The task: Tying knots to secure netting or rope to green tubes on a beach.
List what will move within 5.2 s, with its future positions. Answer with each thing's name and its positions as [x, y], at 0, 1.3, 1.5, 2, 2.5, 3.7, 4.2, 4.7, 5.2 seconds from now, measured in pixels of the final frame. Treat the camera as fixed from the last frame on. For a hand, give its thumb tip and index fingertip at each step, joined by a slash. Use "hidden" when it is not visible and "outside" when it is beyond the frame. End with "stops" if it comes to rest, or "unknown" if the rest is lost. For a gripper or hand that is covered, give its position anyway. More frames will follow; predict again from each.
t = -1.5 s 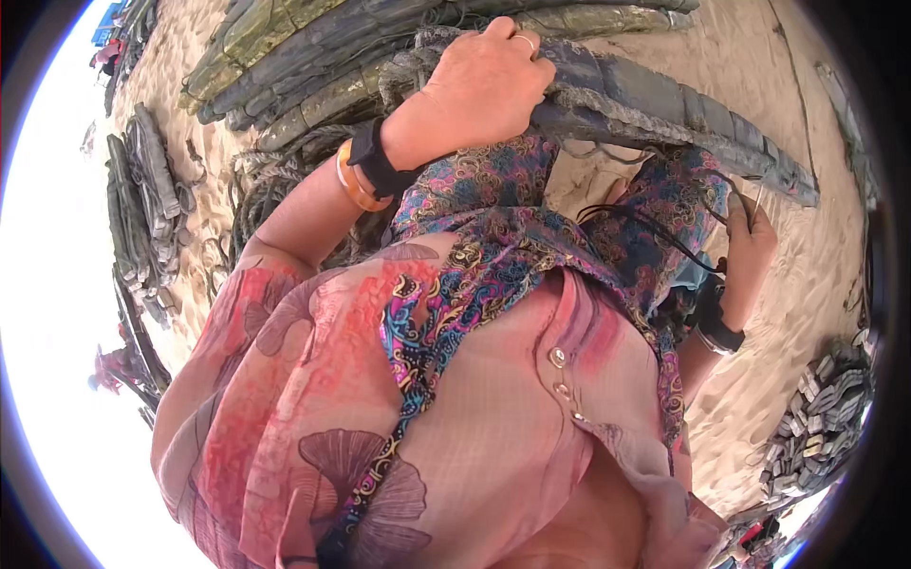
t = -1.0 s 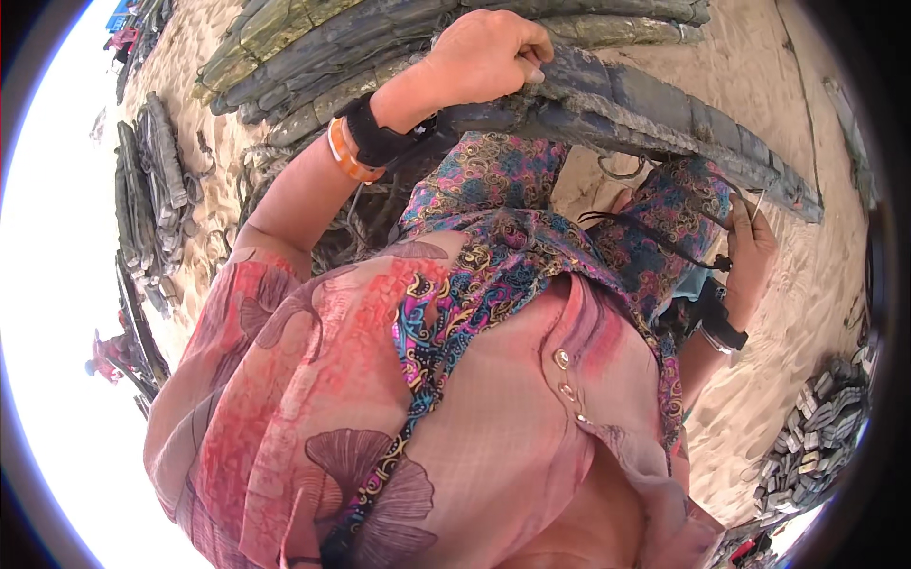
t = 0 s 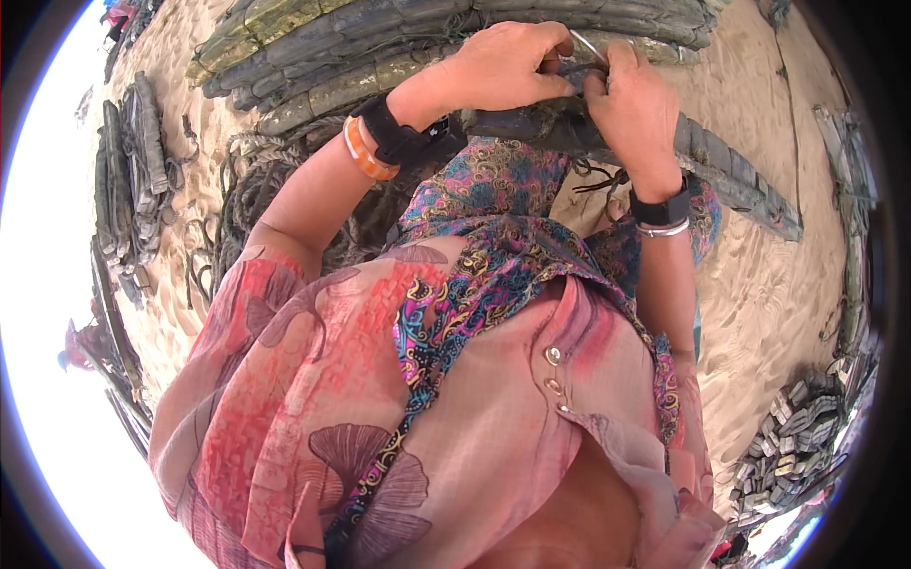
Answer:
long grey tube bundle with rope along it: [626, 128] [629, 122] [628, 121] [620, 120] [611, 113] [634, 126] [627, 122] [637, 122] [655, 129]
green twine: [569, 68] [541, 38] [502, 20] [435, 23] [477, 29] [535, 156] [638, 167] [704, 289] [654, 242]
metal needle tool: [588, 46] [747, 69] [643, 75] [604, 97] [624, 101] [515, 149] [706, 143] [747, 228] [762, 279]
left hand: [558, 80]/[569, 55] outside outside unknown
right hand: [591, 73]/[597, 57] [684, 52]/[686, 32] [606, 89]/[609, 67] [588, 113]/[593, 94] [588, 119]/[595, 107] [525, 159]/[515, 127] [696, 146]/[674, 152] [733, 361]/[731, 367] [754, 272]/[748, 269]

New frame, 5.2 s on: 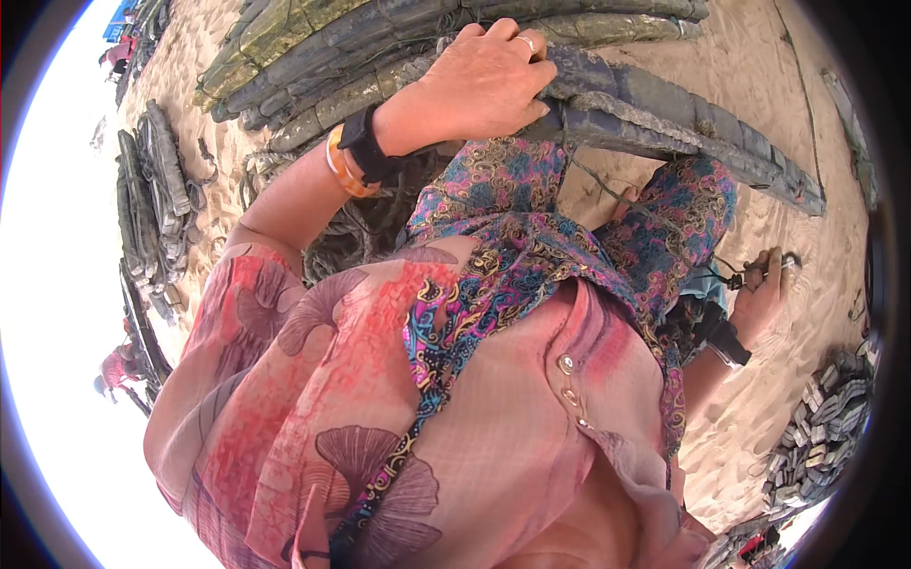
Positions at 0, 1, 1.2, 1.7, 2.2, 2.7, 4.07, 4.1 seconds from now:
long grey tube bundle with rope along it: [641, 108] [642, 118] [644, 117] [605, 119] [605, 119] [627, 112] [633, 114] [624, 110]
green twine: [669, 228] [545, 72] [550, 69] [586, 99] [668, 205] [222, 163] [592, 166] [592, 166]
metal needle tool: [784, 262] [597, 98] [593, 80] [616, 36] [683, 110] [635, 78] hidden hidden
left hand: [533, 105]/[539, 69] [530, 72]/[539, 33] [544, 70]/[553, 30] [532, 116]/[559, 60] [592, 114]/[610, 84] unknown
right hand: [775, 254]/[768, 251] [590, 130]/[609, 100] [575, 115]/[591, 97] [597, 53]/[613, 41] [604, 114]/[612, 45] [589, 92]/[594, 52] [759, 166]/[761, 161] [723, 136]/[724, 129]

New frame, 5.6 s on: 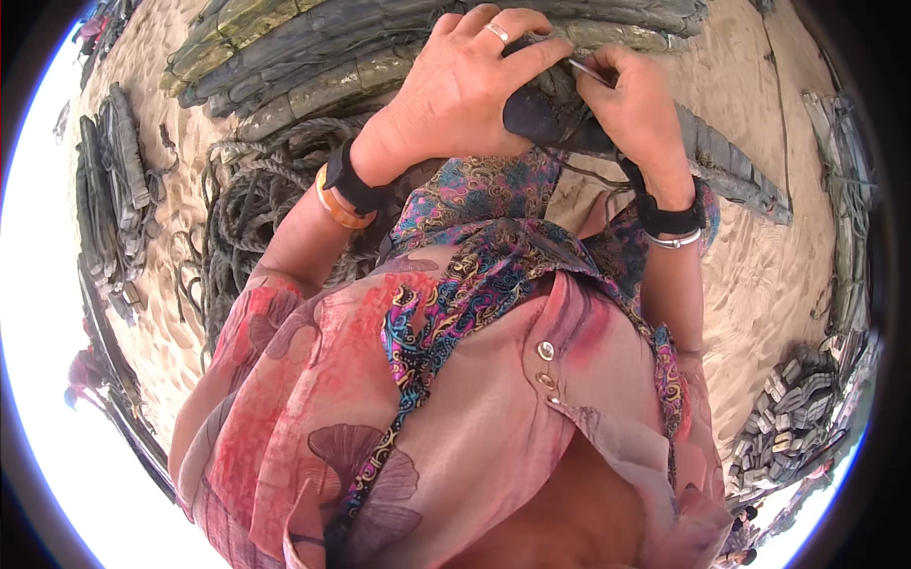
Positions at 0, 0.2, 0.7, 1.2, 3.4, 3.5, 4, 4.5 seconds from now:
green twine: [576, 125] [589, 108] [575, 122] [577, 94] [723, 403] [722, 364] [716, 166] [711, 218]
metal needle tool: [588, 71] [612, 59] [588, 70] [669, 98] hidden hidden hidden hidden
left hand: [516, 127]/[566, 57] [590, 54]/outside [512, 133]/[550, 71] [509, 103]/[524, 34] [585, 66]/[578, 72] outside [674, 101]/[661, 122] [593, 242]/[627, 189]
right hand: [575, 71]/[588, 68] [589, 61]/[595, 62] [577, 71]/[584, 79] [622, 92]/[604, 98] unknown

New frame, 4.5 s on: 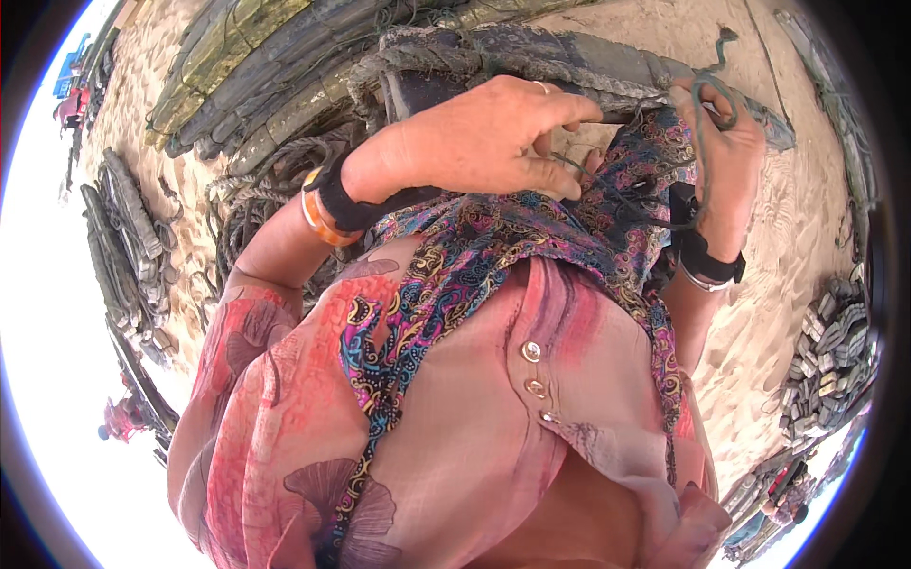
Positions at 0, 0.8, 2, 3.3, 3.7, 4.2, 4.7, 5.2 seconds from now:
long grey tube bundle with rope along it: [584, 68] [584, 68] [584, 68] [589, 87] [599, 79] [588, 52] [577, 63] [582, 87]
green twine: [700, 142] [486, 98] [511, 120] [491, 90] [508, 81] [668, 27] [587, 94] [509, 70]
left hand: [570, 194]/[595, 129] [565, 88]/[569, 95] [559, 147]/[555, 136] [444, 143]/[433, 25] [431, 129]/[433, 25] [442, 63]/outside [441, 90]/outside [451, 126]/[461, 35]
right hand: [686, 93]/[684, 83] [663, 97]/[689, 100] [789, 252]/[773, 246] [489, 43]/[503, 47] [479, 41]/[489, 46] unknown

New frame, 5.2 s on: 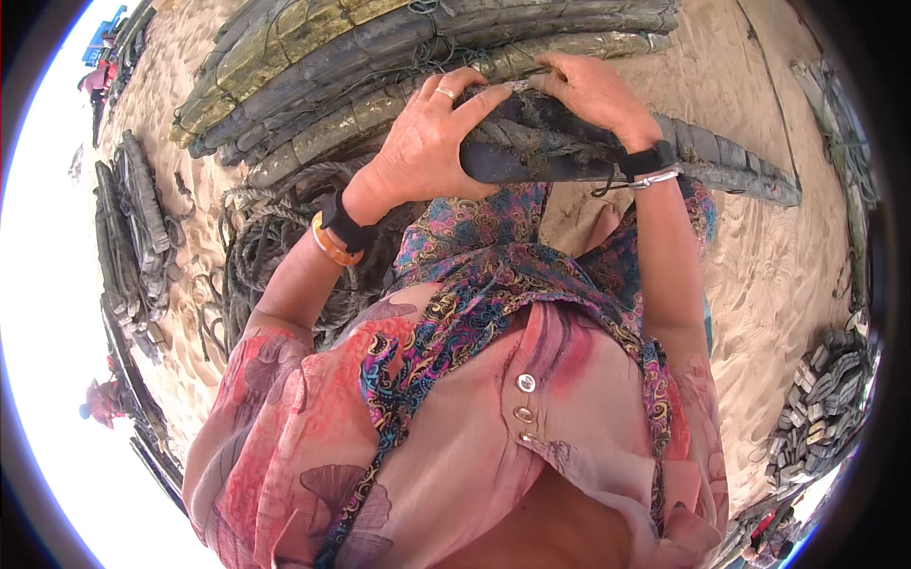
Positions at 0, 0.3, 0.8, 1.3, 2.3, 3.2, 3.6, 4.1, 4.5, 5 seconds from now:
long grey tube bundle with rope along it: [605, 142] [598, 141] [619, 131] [628, 138] [628, 78] [464, 110] [485, 94] [457, 101] [495, 103] [490, 122]
green twine: [541, 121] [545, 110] [795, 264] [718, 179] [538, 166] [546, 192] [546, 192] hidden hidden hidden
left hand: [485, 174]/[508, 87] [485, 175]/[512, 96] [475, 144]/[502, 60] [478, 159]/[503, 80] [468, 33]/outside [113, 281]/[91, 235] [141, 270]/[131, 242] [276, 138]/[237, 36] [398, 207]/[383, 110] [403, 214]/[379, 139]
right hand: [547, 78]/[545, 63] [543, 69]/[552, 72] [838, 385]/[834, 386] [738, 157]/[740, 160] [572, 206]/[569, 188] [627, 114]/[593, 106] [619, 105]/[599, 91] [570, 114]/[554, 95] [586, 124]/[563, 101] [672, 81]/[663, 88]

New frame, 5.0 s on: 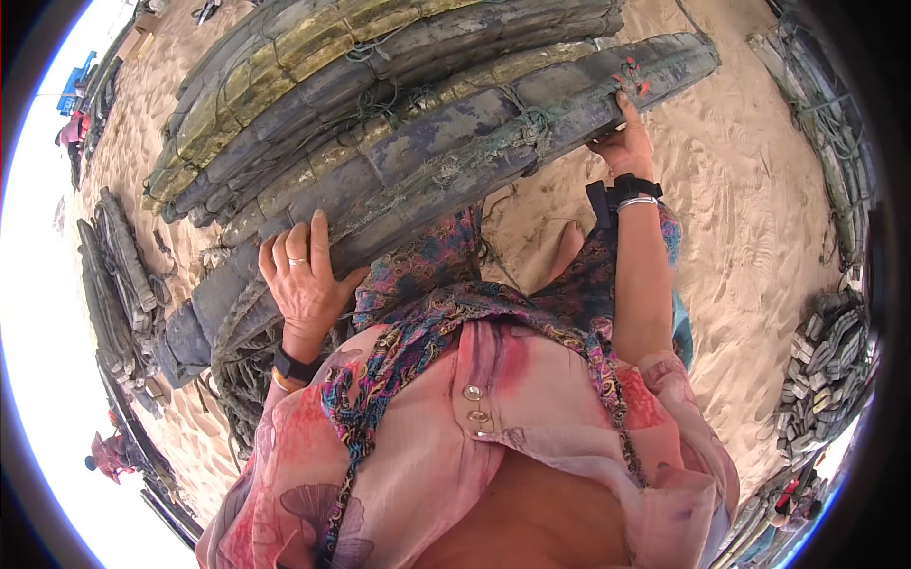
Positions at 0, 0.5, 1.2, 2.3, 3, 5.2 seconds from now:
long grey tube bundle with rope along it: [434, 168] [493, 167] [494, 170] [416, 168] [404, 174] [431, 163]
left hand: [358, 273]/[322, 211] [374, 250]/[340, 196] [356, 258]/[326, 200] [439, 207]/[421, 178] [487, 183]/[502, 157] [513, 190]/[523, 163]
right hand: [616, 91]/[611, 98] [702, 157]/[699, 151] [677, 170]/[671, 164] [593, 210]/[597, 175] [556, 178]/[554, 166] [552, 188]/[543, 195]

